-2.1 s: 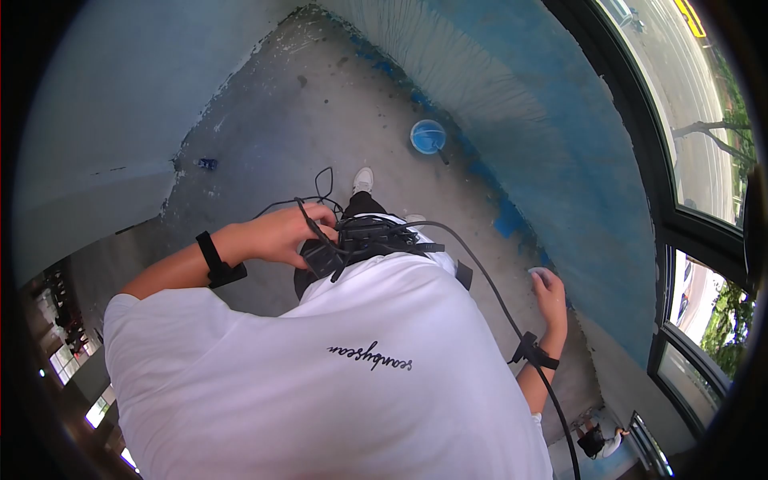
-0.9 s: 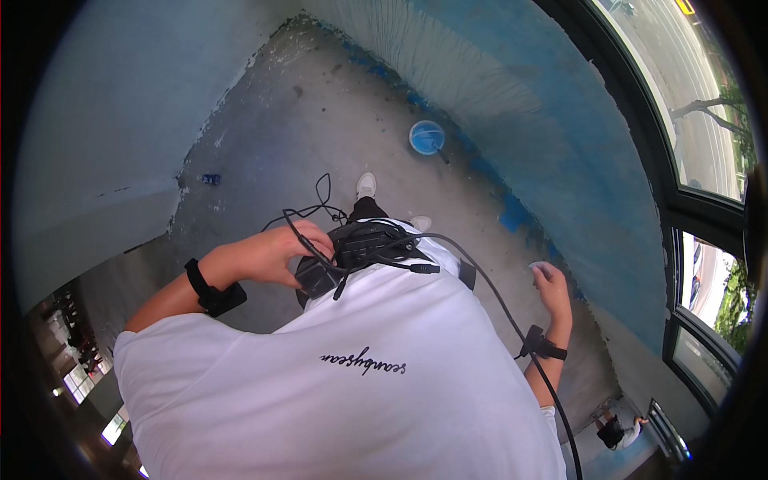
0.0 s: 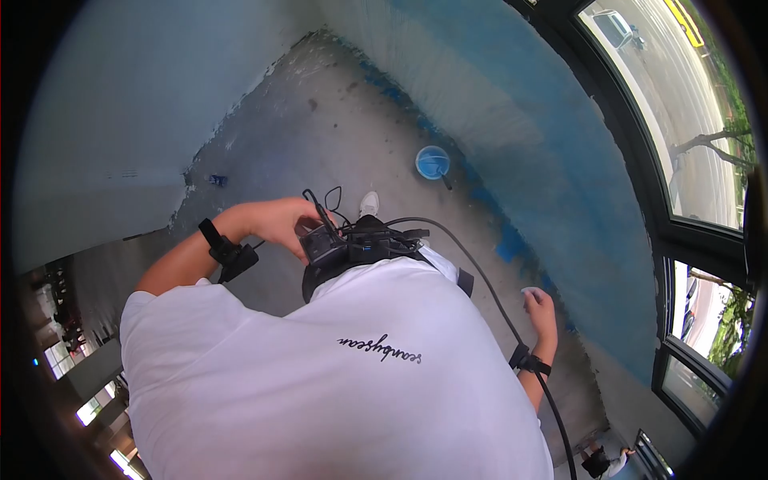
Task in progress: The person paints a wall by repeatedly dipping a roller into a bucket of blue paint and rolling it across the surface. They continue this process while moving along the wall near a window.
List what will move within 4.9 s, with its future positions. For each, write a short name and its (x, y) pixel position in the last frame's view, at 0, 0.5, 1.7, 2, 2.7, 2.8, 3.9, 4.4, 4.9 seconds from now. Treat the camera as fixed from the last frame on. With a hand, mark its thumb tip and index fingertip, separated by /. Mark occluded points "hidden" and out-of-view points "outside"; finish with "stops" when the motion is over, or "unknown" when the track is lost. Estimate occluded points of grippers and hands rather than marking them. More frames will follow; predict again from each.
small white tissue: (528, 292) (525, 300) (521, 305) (518, 306) (519, 305) (519, 305) (504, 307) (502, 290) (490, 284)
left hand: (305, 264)/(337, 236) (313, 255)/(343, 229) (314, 265)/(340, 241) (314, 269)/(340, 244) (316, 274)/(341, 249) (317, 275)/(342, 249) (324, 236)/(344, 228) (318, 228)/(343, 225) (298, 206)/(327, 211)
right hand: (527, 293)/(523, 294) (523, 300)/(519, 301) (518, 306)/(514, 307) (516, 306)/(512, 307) (517, 305)/(512, 307) (517, 305)/(513, 307) (503, 304)/(502, 312) (499, 289)/(496, 295) (488, 281)/(487, 289)

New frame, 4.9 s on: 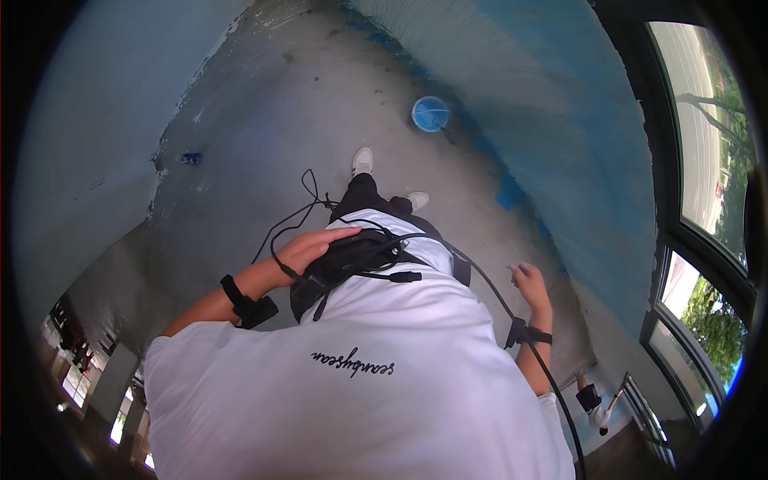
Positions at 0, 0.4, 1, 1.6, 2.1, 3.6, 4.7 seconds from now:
small white tissue: (515, 269) (504, 259) (501, 259) (503, 261) (495, 260) (525, 232) (531, 236)
left hand: (330, 244)/(358, 231) (304, 235)/(333, 222) (281, 240)/(307, 225) (261, 257)/(278, 251) (284, 218)/(309, 211) (443, 254)/(438, 251) (432, 269)/(426, 265)
right hand: (513, 267)/(511, 273) (503, 258)/(500, 262) (498, 257)/(495, 262) (501, 260)/(498, 267) (495, 259)/(490, 264) (524, 234)/(522, 233) (529, 235)/(529, 239)

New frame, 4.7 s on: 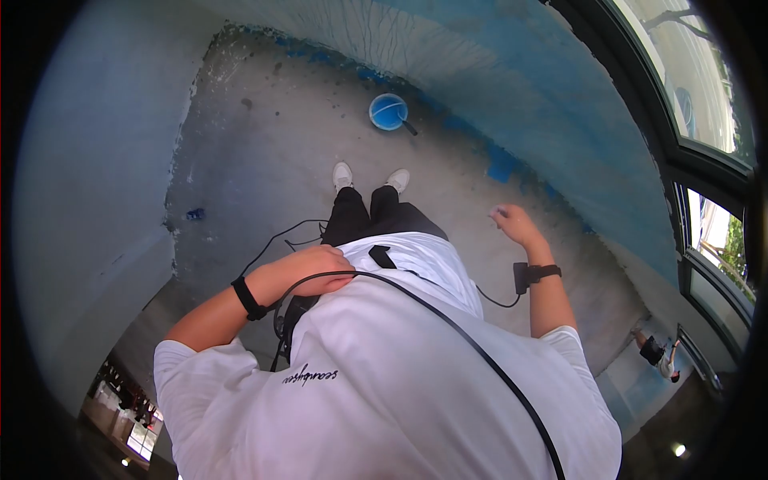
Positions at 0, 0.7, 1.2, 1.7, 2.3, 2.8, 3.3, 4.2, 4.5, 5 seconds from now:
small white tissue: (497, 214) (498, 189) (482, 167) (485, 169) (488, 170) (473, 174) (431, 155) hidden hidden hidden
left hand: (346, 284)/(344, 279) (326, 312)/(324, 308) (329, 324)/(326, 314) (321, 327)/(318, 318) (310, 321)/(316, 317) (323, 318)/(326, 311) (301, 189)/(302, 182) (385, 112)/(386, 101) (393, 110)/(392, 112) (384, 98)/(385, 103)
right hand: (493, 214)/(497, 218) (495, 192)/(499, 194) (482, 170)/(484, 172) (485, 171)/(487, 173) (486, 175)/(486, 176) (468, 177)/(470, 178) (428, 157)/(430, 158) (405, 126)/(414, 129) (414, 127)/(416, 125) (410, 120)/(416, 119)

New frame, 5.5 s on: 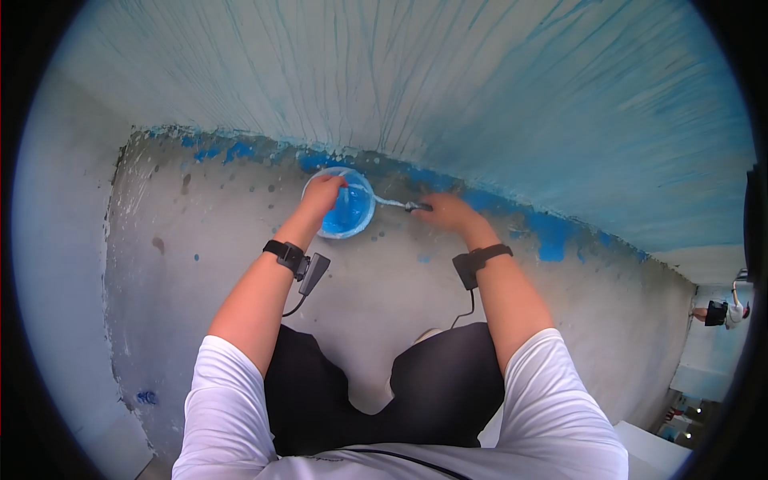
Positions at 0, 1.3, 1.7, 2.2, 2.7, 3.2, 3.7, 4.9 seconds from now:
small bucket of blue paint: (340, 203) (323, 205) (340, 208) stops
blue paint roller with black handle: (384, 202) (391, 216) (377, 205) (420, 122) (557, 28) (524, 131) (512, 52) (491, 138)
left hand: (342, 180)/(347, 187) (369, 208)/(370, 205) (332, 189)/(335, 192) (318, 183)/(323, 189) (319, 182)/(325, 189) stops
right hand: (416, 213)/(424, 207) (412, 218)/(424, 214) (411, 215)/(424, 214) (458, 173)/(467, 176) (537, 110)/(530, 122) (511, 180)/(509, 187) (505, 123)/(502, 134) (498, 187)/(503, 192)

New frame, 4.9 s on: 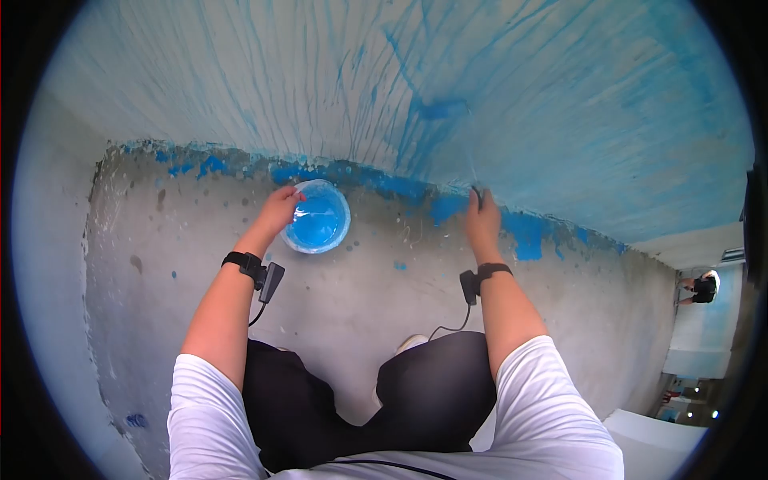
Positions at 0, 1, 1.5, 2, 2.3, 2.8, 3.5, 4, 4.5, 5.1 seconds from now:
blue paint roller with black handle: (463, 142) (457, 169) (375, 123) (445, 173) (432, 160) (423, 161) (430, 162) (430, 157) (423, 159) (425, 152)
left hand: (298, 193)/(304, 201) (298, 193)/(304, 200) (297, 193)/(304, 201) (285, 205)/(283, 204) (192, 360)/(195, 357) outside (253, 476)/(263, 468) (237, 427)/(237, 422) (220, 420)/(220, 414) (301, 220)/(308, 199)
right hand: (472, 190)/(477, 195) (476, 210)/(485, 215) (413, 172)/(428, 176) (465, 213)/(475, 219) (442, 205)/(451, 207) (438, 201)/(446, 205) (443, 204)/(452, 206) (439, 202)/(449, 204) (440, 200)/(449, 200) (450, 191)/(460, 194)

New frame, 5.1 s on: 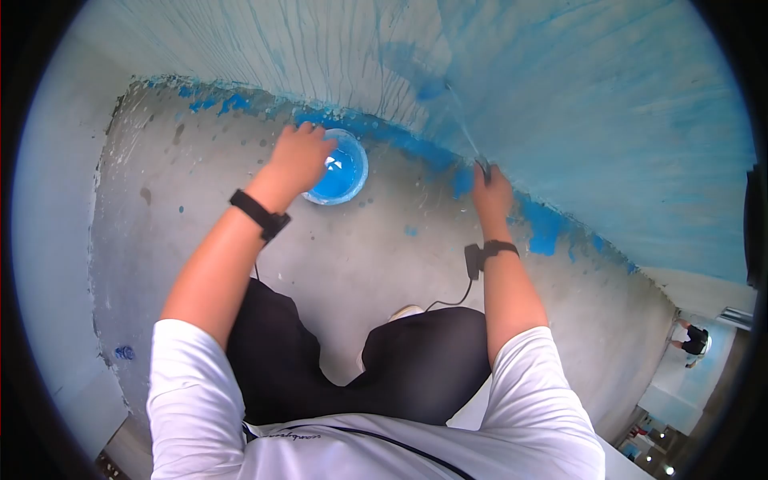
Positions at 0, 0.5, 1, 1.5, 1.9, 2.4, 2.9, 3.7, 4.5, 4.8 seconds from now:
blue paint roller with black handle: (457, 120) (444, 77) (494, 115) (431, 54) (502, 147) (423, 96) (462, 137) (452, 143) (454, 151) (385, 122)
left hand: (315, 168)/(326, 147) (314, 155)/(318, 135) (323, 152)/(325, 135) (325, 156)/(327, 139) (325, 153)/(329, 138) (324, 155)/(329, 140) (326, 154)/(331, 139) (328, 155)/(333, 141) (337, 156)/(340, 145) (334, 159)/(339, 146)
right hand: (476, 165)/(485, 171) (468, 127)/(480, 139) (493, 164)/(498, 169) (452, 112)/(464, 118) (502, 191)/(509, 196) (446, 139)/(461, 144) (472, 179)/(485, 187) (468, 179)/(483, 189) (467, 186)/(479, 196) (413, 149)/(428, 156)

